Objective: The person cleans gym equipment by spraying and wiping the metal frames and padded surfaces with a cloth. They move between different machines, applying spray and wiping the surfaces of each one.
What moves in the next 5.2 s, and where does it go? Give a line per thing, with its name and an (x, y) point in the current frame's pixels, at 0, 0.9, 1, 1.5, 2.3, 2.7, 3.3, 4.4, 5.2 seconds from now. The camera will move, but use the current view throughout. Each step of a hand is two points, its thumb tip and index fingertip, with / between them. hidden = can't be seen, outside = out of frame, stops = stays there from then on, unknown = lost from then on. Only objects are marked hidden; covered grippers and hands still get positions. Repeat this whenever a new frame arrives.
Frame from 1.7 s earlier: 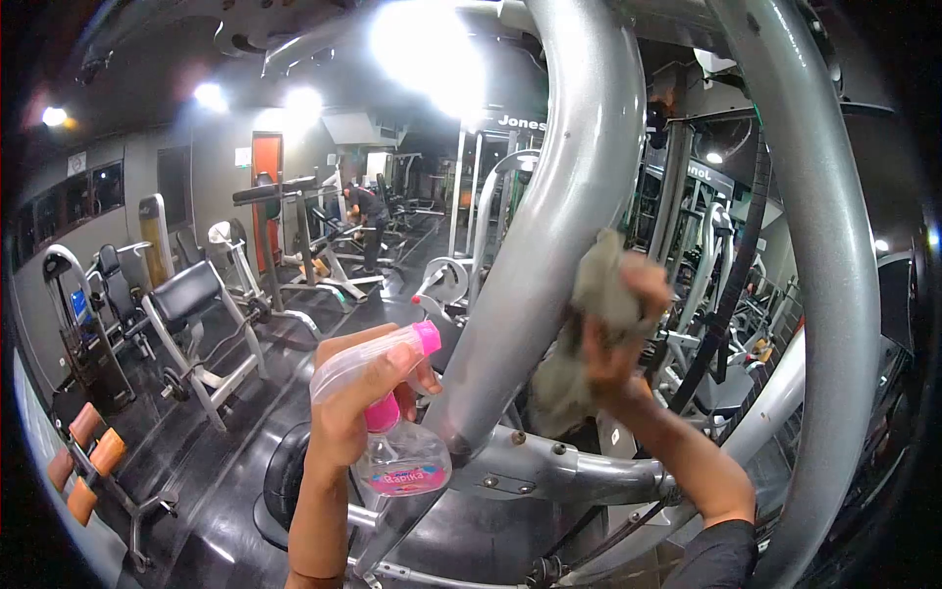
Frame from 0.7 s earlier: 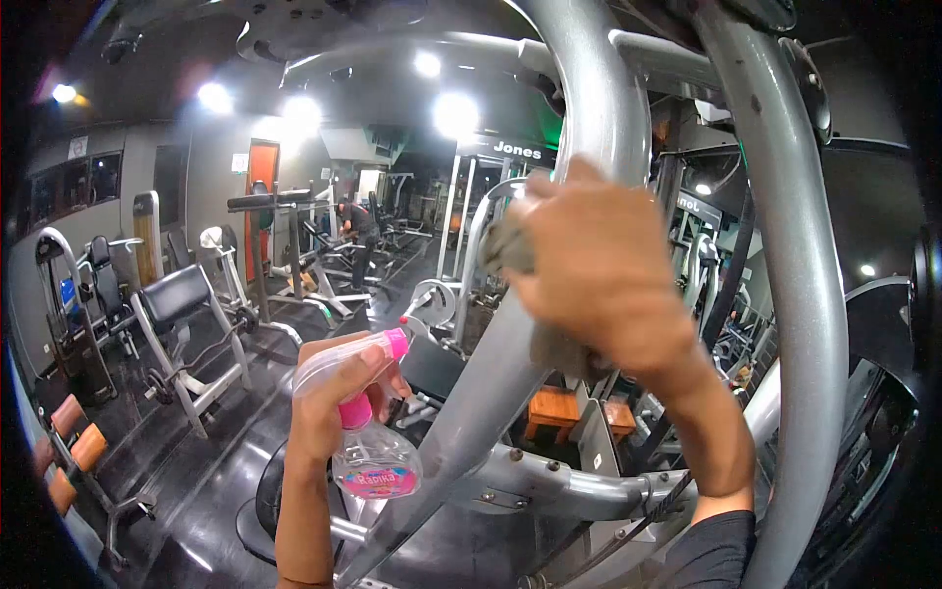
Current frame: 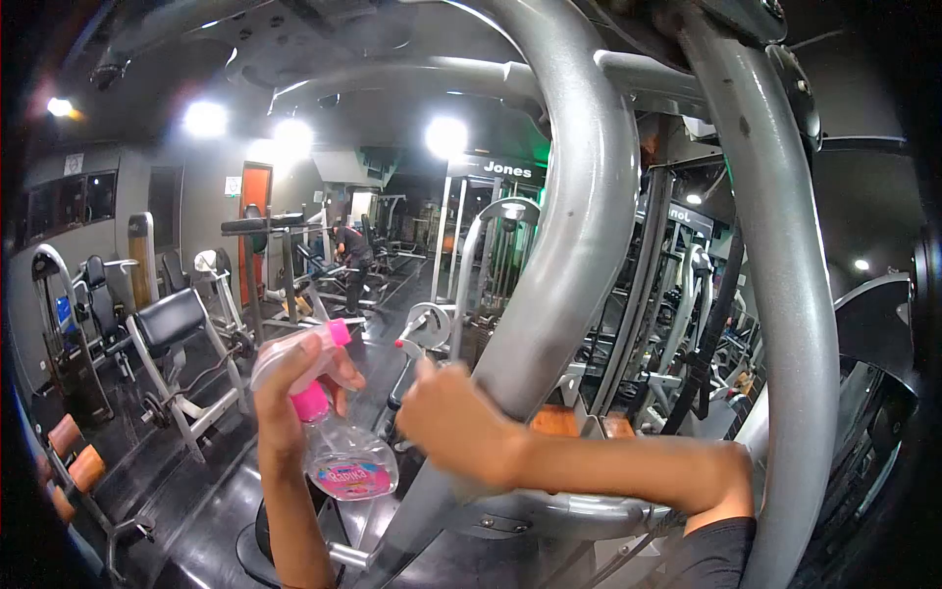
clear spray bottle with pink nozzle: (336, 434) (388, 448) (391, 457) (412, 530) (411, 562) (405, 572) (403, 575) (385, 569) (316, 588)
olive-grey cleaning cloth: (534, 407) (634, 265) (612, 301) (514, 495) (548, 526) (529, 516) (499, 533) (487, 528) (376, 572)
left hand: (306, 333)/(345, 363) (416, 370)/(431, 401) (416, 382)/(431, 413) (452, 507)/(431, 523) (433, 539)/(431, 550) (425, 547)/(424, 560) (421, 548)/(423, 562) (402, 541)/(407, 554) (302, 554)/(322, 561)
right hand: (431, 426)/(431, 415) (625, 252)/(651, 209) (598, 297)/(632, 266) (528, 515)/(508, 482) (567, 522)/(547, 512) (556, 518)/(523, 502) (511, 553)/(517, 545) (491, 547)/(503, 539) (374, 568)/(366, 542)

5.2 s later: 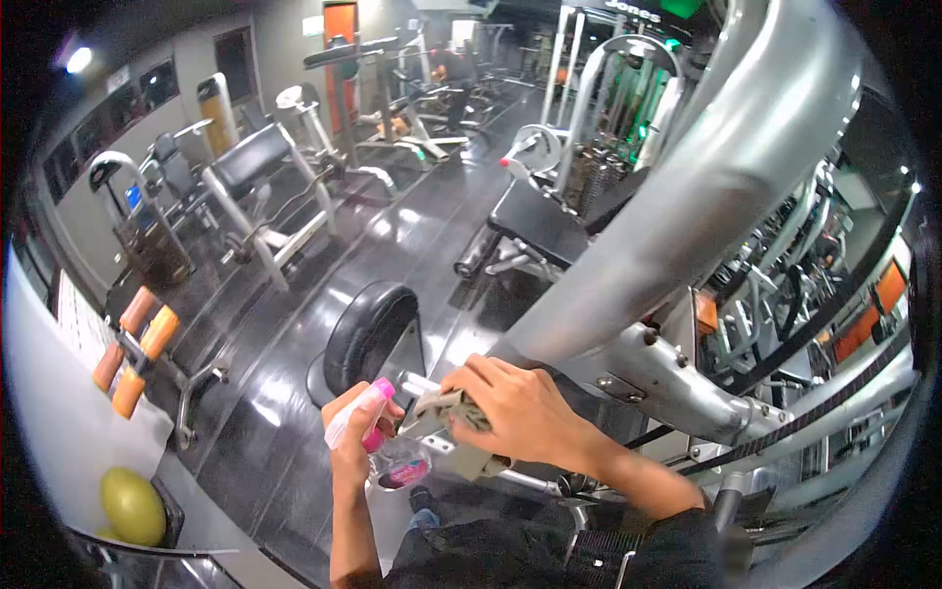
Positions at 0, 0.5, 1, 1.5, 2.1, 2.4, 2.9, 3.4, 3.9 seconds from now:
clear spray bottle with pink nozzle: (380, 442) (298, 454) (277, 397) (307, 342) (311, 336) (294, 336) (299, 354) (302, 371) (292, 373)
olive-grey cleaning cloth: (456, 424) (402, 392) (382, 331) (393, 292) (392, 264) (394, 283) (380, 327) (365, 347) (368, 339)
left hand: (370, 397)/(393, 404) (284, 422)/(308, 427) (277, 355)/(296, 376) (326, 297)/(334, 320) (325, 310)/(331, 328) (305, 311)/(316, 329) (297, 329)/(314, 349) (299, 348)/(315, 363) (287, 350)/(303, 365)
right hand: (455, 418)/(452, 384) (399, 384)/(390, 360) (376, 311)/(375, 295) (385, 277)/(385, 270) (372, 261)/(376, 263) (387, 292)/(389, 300) (374, 331)/(378, 333) (365, 346)/(363, 347) (367, 339)/(365, 341)

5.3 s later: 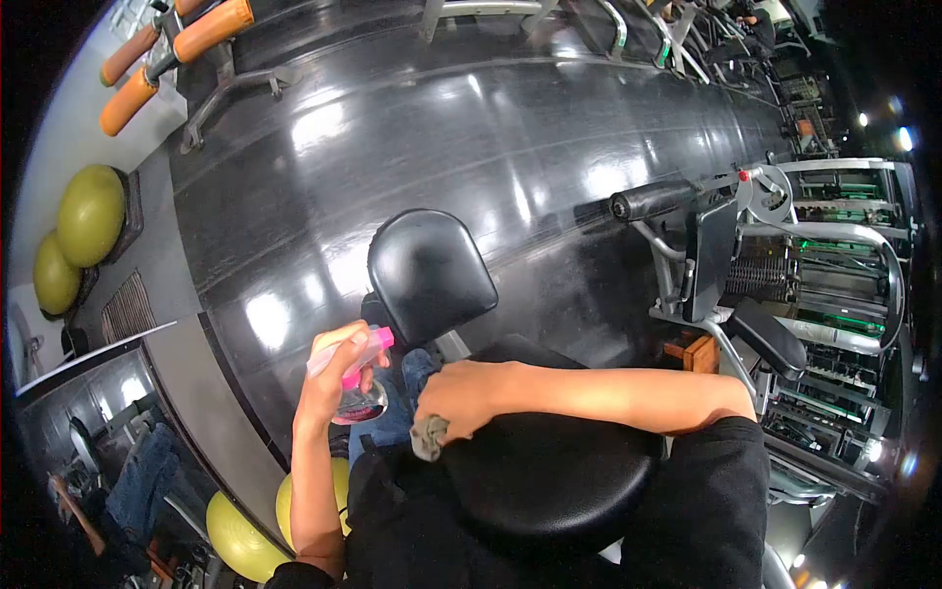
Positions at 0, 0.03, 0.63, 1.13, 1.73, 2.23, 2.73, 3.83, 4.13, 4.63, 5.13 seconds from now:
clear spray bottle with pink nozzle: (355, 381) (354, 381) (366, 375) (395, 385) (428, 377) (490, 360) (399, 375) (385, 387) (374, 391) (367, 380) (353, 368)
olive-grey cleaning cloth: (430, 436) (431, 446) (459, 411) (491, 382) (531, 363) (602, 351) (538, 357) (484, 376) (480, 355) (450, 372) (432, 382)
left hand: (359, 331)/(377, 356) (356, 329)/(375, 355) (375, 328)/(389, 353) (419, 347)/(419, 371) (473, 355)/(459, 378) (536, 360)/(510, 376) (426, 392)/(411, 379) (413, 379)/(402, 383) (396, 380)/(390, 385) (389, 364)/(386, 373) (368, 351)/(370, 359)
right hand: (453, 440)/(433, 422) (452, 444)/(431, 426) (467, 419)/(459, 400) (499, 401)/(488, 383) (536, 379)/(530, 361) (600, 365)/(594, 349) (543, 373)/(541, 357) (490, 391)/(489, 375) (479, 370)/(476, 356) (452, 385)/(446, 369) (434, 395)/(429, 382)

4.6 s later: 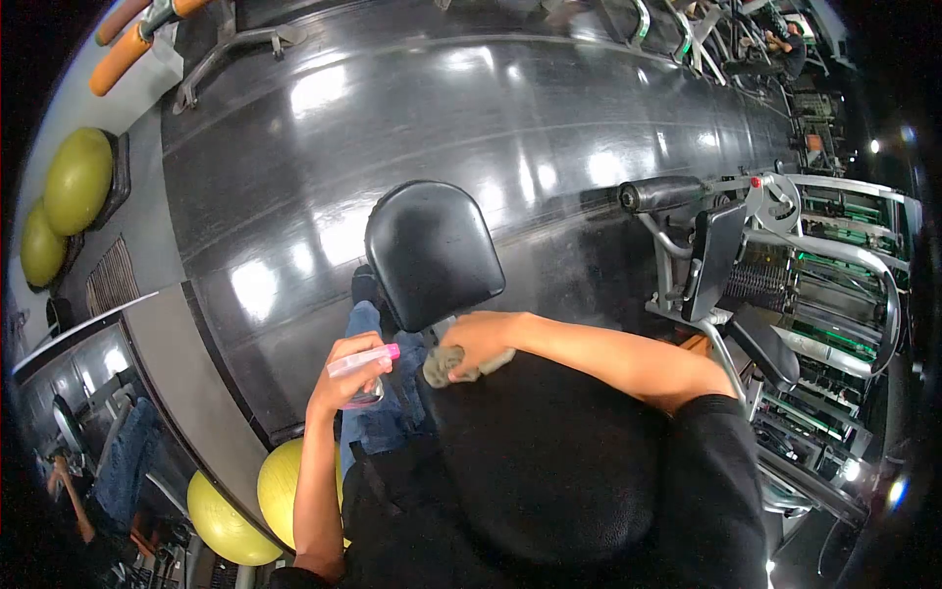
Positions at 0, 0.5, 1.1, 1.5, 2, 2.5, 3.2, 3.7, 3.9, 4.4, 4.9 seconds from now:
clear spray bottle with pink nozzle: (362, 373) (346, 359) (344, 352) (356, 345) (364, 348) (381, 368) (370, 403) (95, 339) (69, 308) (96, 114) hidden
olive-grey cleaning cloth: (452, 364) (431, 373) (481, 342) (507, 348) (527, 341) (551, 337) (697, 365) (248, 167) (208, 163) (330, 6) outside
left hand: (387, 357)/(383, 365) (364, 339)/(366, 349) (364, 333)/(364, 343) (380, 329)/(378, 338) (388, 332)/(384, 342) (416, 352)/(409, 358) (411, 367)/(403, 364) (95, 293)/(106, 289) (68, 267)/(79, 262) (119, 65)/(124, 77) unknown
right hand: (454, 379)/(447, 359) (433, 388)/(428, 372) (476, 356)/(477, 338) (508, 360)/(504, 347) (527, 355)/(523, 340) (545, 346)/(542, 335) (689, 397)/(667, 336) (201, 208)/(253, 151) (167, 174)/(211, 139) outside outside

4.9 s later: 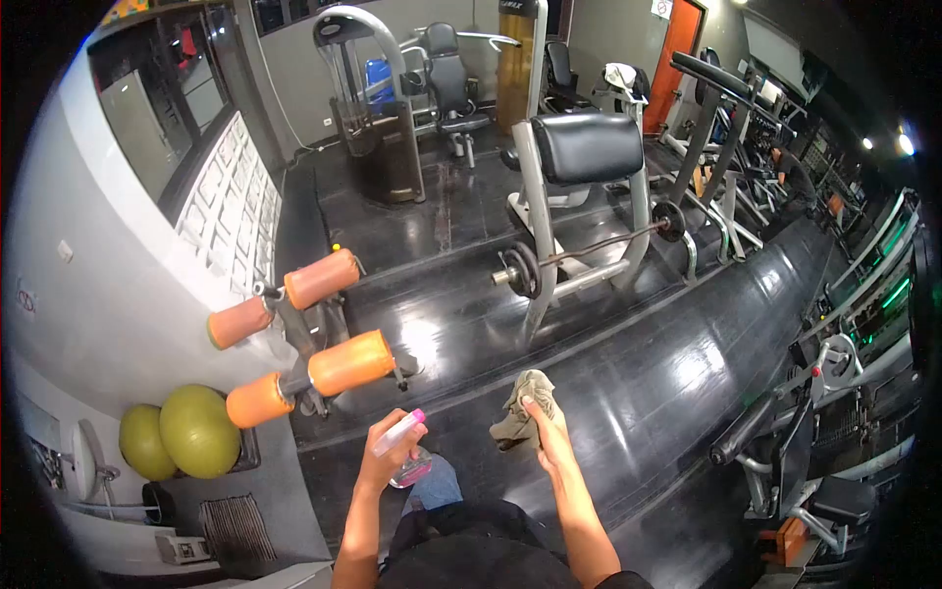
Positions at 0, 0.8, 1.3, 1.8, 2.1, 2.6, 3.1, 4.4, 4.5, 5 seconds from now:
clear spray bottle with pink nozzle: (406, 451) (425, 189) (439, 159) (483, 121) (492, 122) (494, 119) (474, 123) (473, 131) stops
olive-grey cleaning cloth: (523, 411) (521, 227) (524, 140) (538, 127) (537, 120) (539, 123) (529, 118) (508, 130) (515, 125) (517, 123)
left hand: (421, 424)/(421, 428) (445, 182)/(444, 189) (450, 156)/(449, 162) (498, 117)/(494, 123) (509, 121)/(503, 127) (512, 119)/(504, 125) (485, 122)/(483, 127) (483, 129)/(480, 136) stops
right hand: (525, 397)/(523, 383) (537, 211)/(531, 214) (522, 131)/(520, 134) (530, 116)/(530, 127) (526, 116)/(531, 120) (528, 118)/(532, 123) (527, 117)/(527, 120) (514, 131)/(513, 129) (521, 125)/(518, 124) (521, 126)/(523, 123)

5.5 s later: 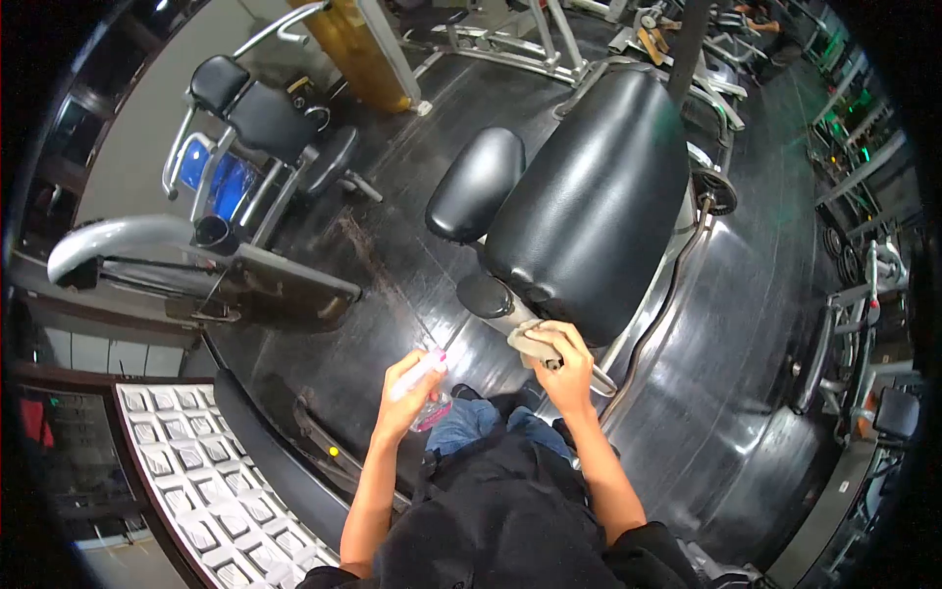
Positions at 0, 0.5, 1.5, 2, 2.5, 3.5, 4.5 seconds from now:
clear spray bottle with pink nozzle: (425, 392) (432, 301) (464, 273) (463, 272) (463, 267) (444, 281) (456, 318)
olive-grey cleaning cloth: (534, 345) (521, 332) (531, 366) (510, 353) (500, 340) (513, 353) (528, 347)
left hand: (442, 363)/(442, 372) (457, 296)/(448, 295) (479, 304)/(488, 276) (480, 305)/(481, 280) (479, 299)/(479, 278) (471, 290)/(466, 282) (472, 319)/(468, 320)
right hand: (529, 354)/(531, 331) (511, 335)/(524, 318) (543, 356)/(551, 362) (528, 353)/(533, 359) (520, 342)/(528, 342) (524, 350)/(534, 359) (520, 336)/(541, 336)

